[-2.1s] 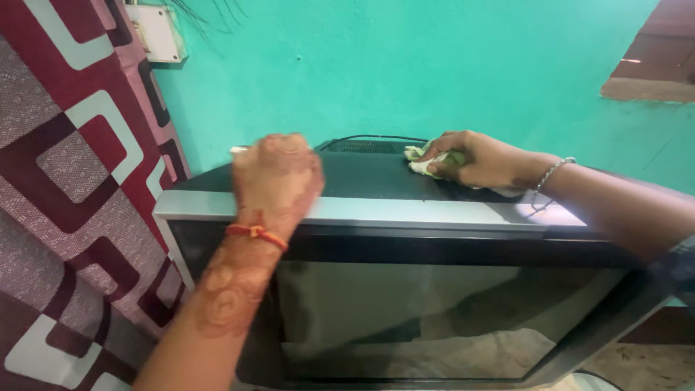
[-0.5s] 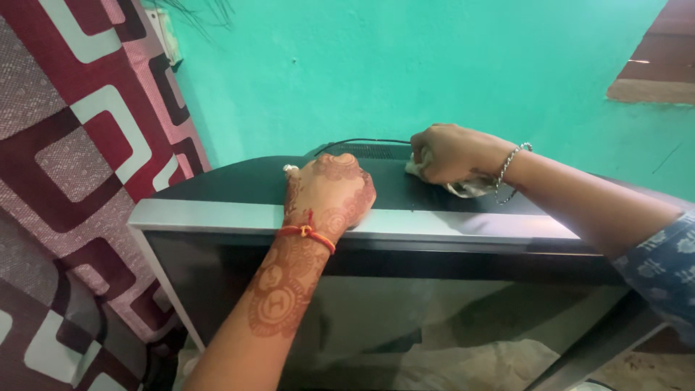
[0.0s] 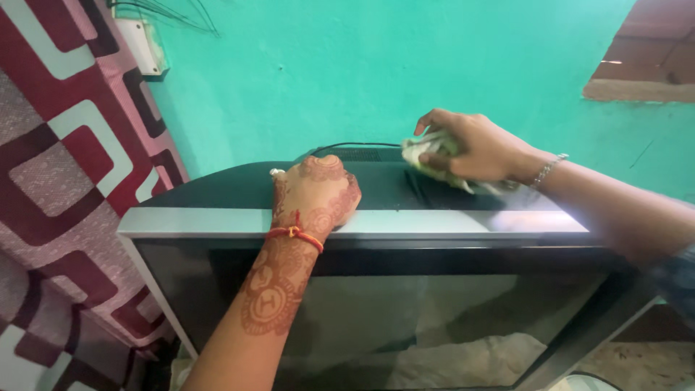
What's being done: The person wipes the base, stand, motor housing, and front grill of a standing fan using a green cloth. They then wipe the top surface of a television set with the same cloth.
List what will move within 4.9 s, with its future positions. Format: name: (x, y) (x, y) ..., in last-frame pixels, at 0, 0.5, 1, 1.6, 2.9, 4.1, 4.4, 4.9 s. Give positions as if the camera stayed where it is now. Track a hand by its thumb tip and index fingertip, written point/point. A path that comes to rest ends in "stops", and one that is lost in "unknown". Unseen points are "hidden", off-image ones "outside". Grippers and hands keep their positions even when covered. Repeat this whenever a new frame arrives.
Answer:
green and white cloth: (440, 159) (414, 175) (412, 169) (410, 165) (422, 173) (401, 167) (417, 161) (422, 148)
left hand: (344, 177)/(334, 188) (348, 177)/(338, 188) (345, 179)/(337, 192) (323, 171)/(314, 178) (308, 156)/(302, 166) (353, 174)/(343, 184) (353, 169)/(342, 184) (351, 164)/(340, 180)
right hand: (425, 160)/(422, 134) (425, 188)/(393, 186) (413, 174)/(386, 169) (413, 165)/(392, 159) (432, 186)/(397, 177) (404, 184)/(383, 177) (416, 171)/(395, 166) (416, 158)/(404, 153)

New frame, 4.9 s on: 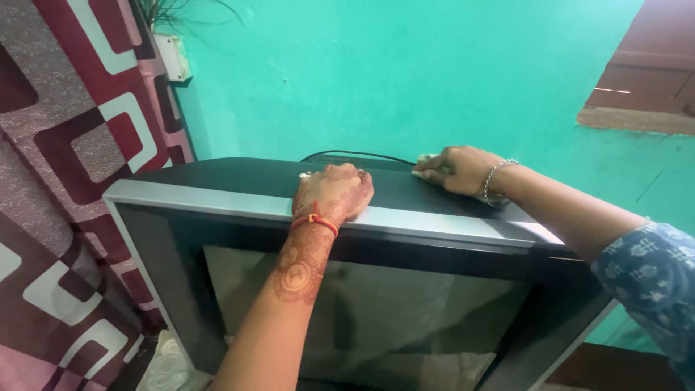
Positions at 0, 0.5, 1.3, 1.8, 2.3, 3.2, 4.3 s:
green and white cloth: (430, 166) (395, 181) (443, 172) (458, 183) (479, 197) (471, 192) (504, 184)
left hand: (361, 175)/(351, 190) (357, 181)/(346, 192) (355, 175)/(343, 188) (358, 173)/(345, 183) (352, 181)/(342, 187) (418, 191)/(402, 205) (405, 179)/(391, 190)
right hand: (424, 175)/(413, 170) (397, 196)/(376, 180) (441, 177)/(434, 168) (446, 183)/(427, 168) (477, 212)/(454, 194) (474, 208)/(455, 190) (502, 185)/(497, 177)

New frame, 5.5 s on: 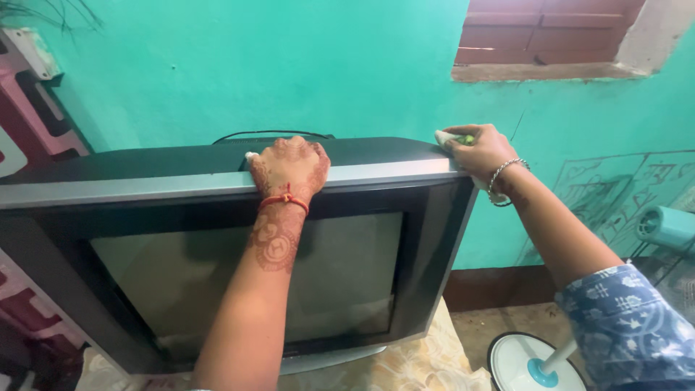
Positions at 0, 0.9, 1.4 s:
green and white cloth: (454, 140) (427, 123) (430, 149)
left hand: (312, 145)/(303, 161) (297, 140)/(293, 159) (293, 148)/(291, 151)
right hand: (439, 140)/(446, 136) (417, 159)/(410, 130) (419, 164)/(411, 152)

